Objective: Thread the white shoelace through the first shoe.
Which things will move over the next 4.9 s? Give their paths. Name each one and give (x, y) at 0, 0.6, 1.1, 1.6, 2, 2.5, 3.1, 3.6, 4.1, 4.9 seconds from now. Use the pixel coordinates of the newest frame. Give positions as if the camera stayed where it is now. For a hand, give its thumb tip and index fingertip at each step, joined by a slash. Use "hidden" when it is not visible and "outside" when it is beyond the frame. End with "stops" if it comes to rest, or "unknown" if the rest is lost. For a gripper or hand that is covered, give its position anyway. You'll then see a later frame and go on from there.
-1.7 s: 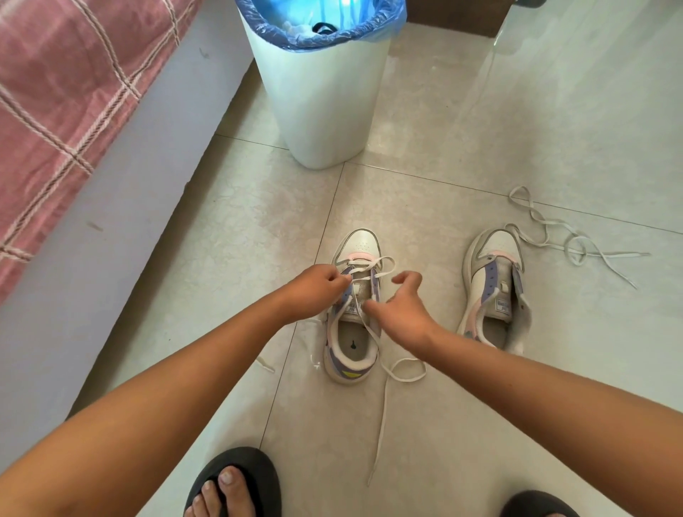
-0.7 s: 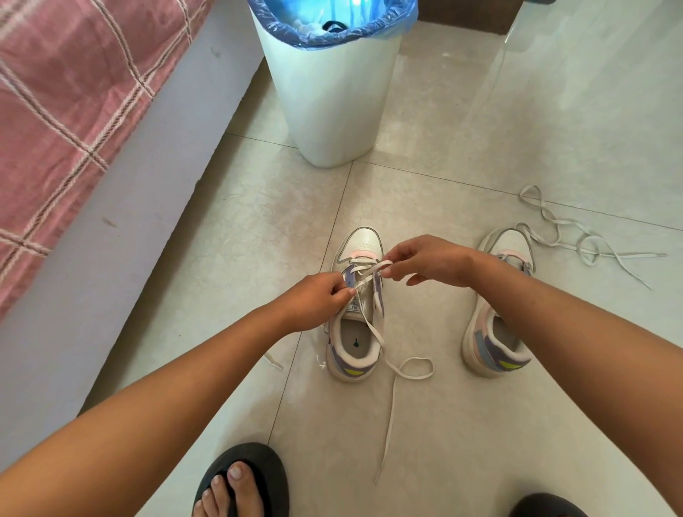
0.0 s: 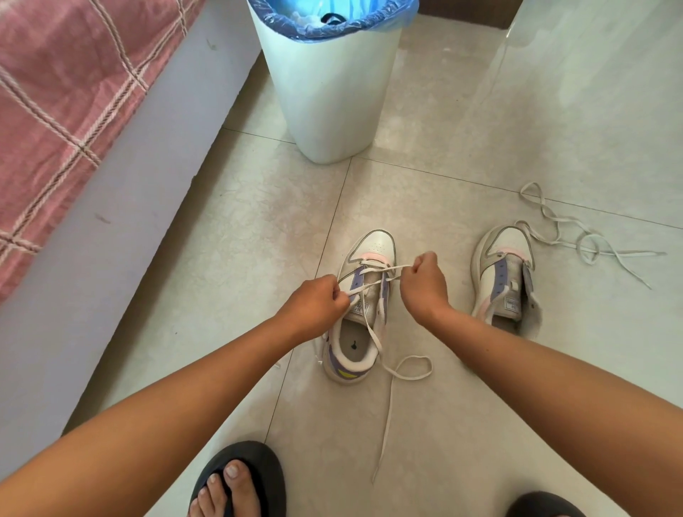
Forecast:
white shoelace: (374, 280) (373, 287) (369, 297) (369, 296) (371, 300) (375, 284) stops
left hand: (343, 290)/(333, 302) (359, 291)/(343, 304) (340, 333)/(318, 344) (311, 329)/(291, 343) (324, 361)/(301, 369) (378, 270)/(369, 259) (367, 263)/(364, 269) (368, 262)/(364, 267) (372, 268)/(365, 268) (368, 281)/(364, 276)
right hand: (412, 266)/(413, 267) (372, 314)/(393, 316) (389, 288)/(398, 295) (391, 282)/(398, 270) (388, 279)/(392, 270) (388, 266)/(384, 272) (389, 267)/(388, 272) (385, 272)/(390, 275) (388, 270)/(394, 281) (387, 276)/(388, 283)

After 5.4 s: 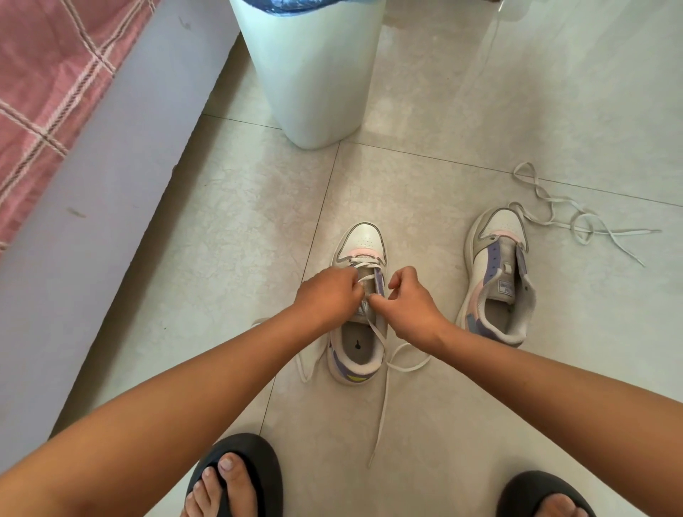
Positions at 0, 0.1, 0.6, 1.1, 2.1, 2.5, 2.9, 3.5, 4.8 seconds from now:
white and purple sneaker: (361, 304) (364, 304) (368, 306) (366, 307) (368, 301) (368, 301) (368, 301) (370, 296) (358, 288)
white shoelace: (366, 279) (368, 279) (368, 281) (361, 279) (368, 262) (376, 258) (360, 261) (364, 262) (365, 279)
left hand: (360, 278)/(350, 291) (361, 279)/(350, 293) (350, 277)/(339, 304) (285, 281)/(282, 288) (279, 215)/(278, 239) (145, 197)/(152, 193) (322, 246)/(328, 244) (354, 268)/(355, 261) (348, 300)/(332, 293)
right hand: (368, 293)/(388, 286) (380, 289)/(397, 286) (386, 284)/(395, 286) (381, 285)/(383, 266) (405, 237)/(404, 245) (418, 242)/(415, 249) (370, 255)/(369, 257) (374, 278)/(371, 276) (447, 300)/(416, 291)

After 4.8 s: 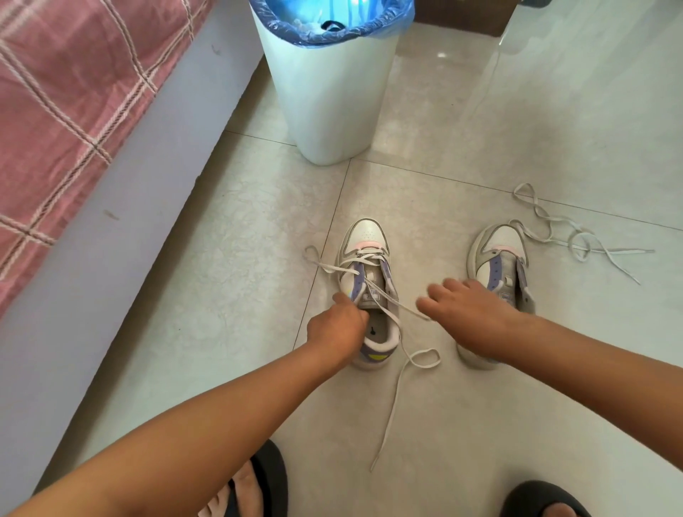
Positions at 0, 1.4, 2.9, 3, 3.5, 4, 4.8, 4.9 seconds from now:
white and purple sneaker: (367, 294) (368, 290) (371, 284) (371, 284) (368, 289) (376, 289) (394, 290) (394, 290)
white shoelace: (374, 287) (378, 299) (373, 300) (373, 298) (381, 265) (387, 268) (407, 264) (405, 266)
left hand: (357, 307)/(341, 300) (357, 299)/(343, 302) (362, 299)/(359, 286) (360, 302)/(355, 302) (341, 301)/(338, 273) (347, 289)/(340, 269) (403, 262)/(392, 262) (393, 271)/(383, 273)
right hand: (452, 308)/(421, 299) (437, 364)/(436, 355) (364, 342)/(365, 348) (380, 319)/(381, 312) (421, 265)/(431, 277) (465, 268)/(472, 289) (406, 284)/(412, 265) (409, 270)/(411, 264)

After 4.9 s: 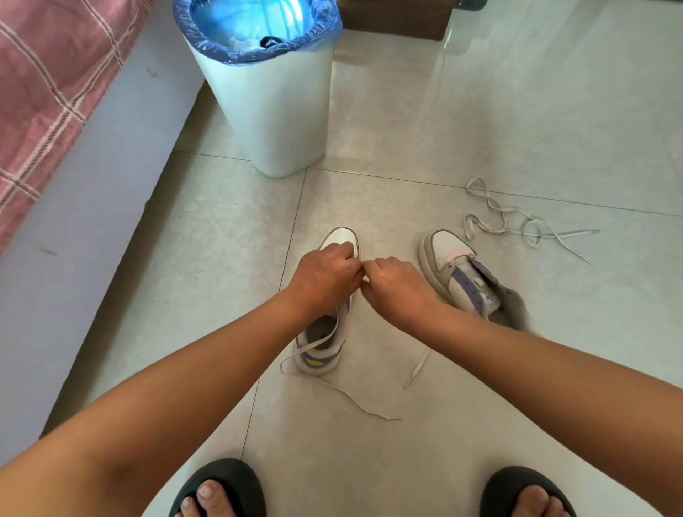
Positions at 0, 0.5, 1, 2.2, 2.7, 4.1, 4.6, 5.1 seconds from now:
white and purple sneaker: (328, 304) (328, 304) (328, 304) (298, 294) (303, 293) (314, 300) (315, 300) (320, 302)
white shoelace: (363, 271) (335, 252) (320, 242) (324, 264) (323, 264) (312, 287) (312, 280) (325, 278)
left hand: (351, 277)/(341, 280) (303, 266)/(297, 272) (273, 244)/(266, 255) (310, 274)/(314, 274) (311, 272)/(315, 269) (175, 404)/(167, 409) (291, 282)/(285, 283) (319, 288)/(314, 281)
right hand: (367, 274)/(370, 267) (452, 235)/(440, 241) (498, 223)/(483, 235) (320, 269)/(329, 257) (322, 271)/(325, 258) (324, 284)/(344, 263) (329, 260)/(331, 261) (333, 259)/(339, 272)

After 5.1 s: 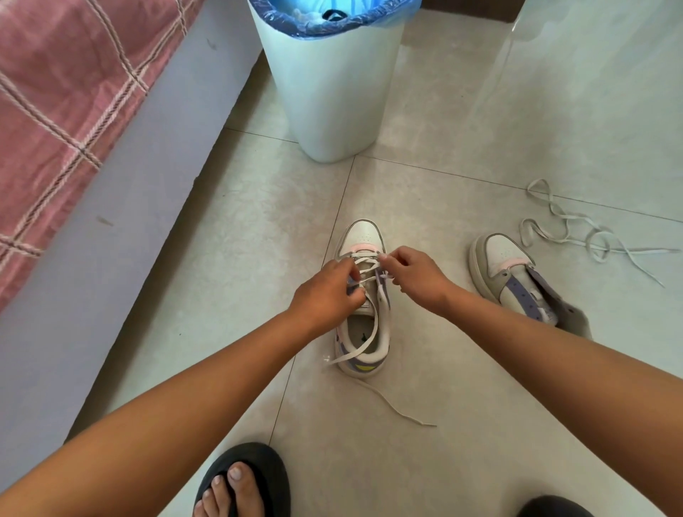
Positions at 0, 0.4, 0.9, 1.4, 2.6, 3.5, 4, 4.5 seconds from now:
white shoelace: (369, 273) (373, 274) (372, 274) (374, 273) (380, 279) (382, 278) (379, 285) (368, 291)
left hand: (363, 284)/(358, 275) (362, 284)/(360, 270) (361, 288)/(360, 278) (367, 291)/(364, 281) (371, 286)/(361, 281) (373, 284)/(363, 281) (363, 286)/(362, 290) (340, 283)/(355, 288)
right hand: (379, 255)/(384, 268) (392, 255)/(393, 266) (388, 275)/(395, 272) (395, 266)/(394, 268) (395, 280)/(395, 273) (395, 285)/(396, 279) (397, 288)/(394, 291) (370, 303)/(395, 275)

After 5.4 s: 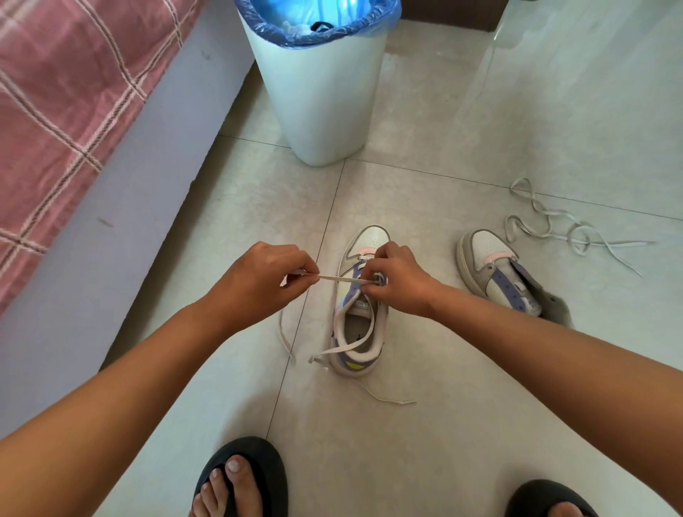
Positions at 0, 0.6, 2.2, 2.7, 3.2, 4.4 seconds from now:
white and purple sneaker: (361, 302) (361, 301) (392, 299) (398, 285) (398, 274) (395, 250)
white shoelace: (352, 280) (347, 281) (418, 264) (423, 274) (413, 259) (402, 248)
left hand: (316, 281)/(311, 278) (274, 268)/(268, 273) (433, 227)/(423, 247) (399, 295)/(389, 288) (395, 290)/(396, 280) (397, 265)/(394, 255)
right hand: (361, 286)/(361, 282) (364, 291)/(364, 286) (423, 214)/(415, 250) (476, 314)/(483, 327) (412, 257)/(416, 267) (410, 258)/(414, 257)

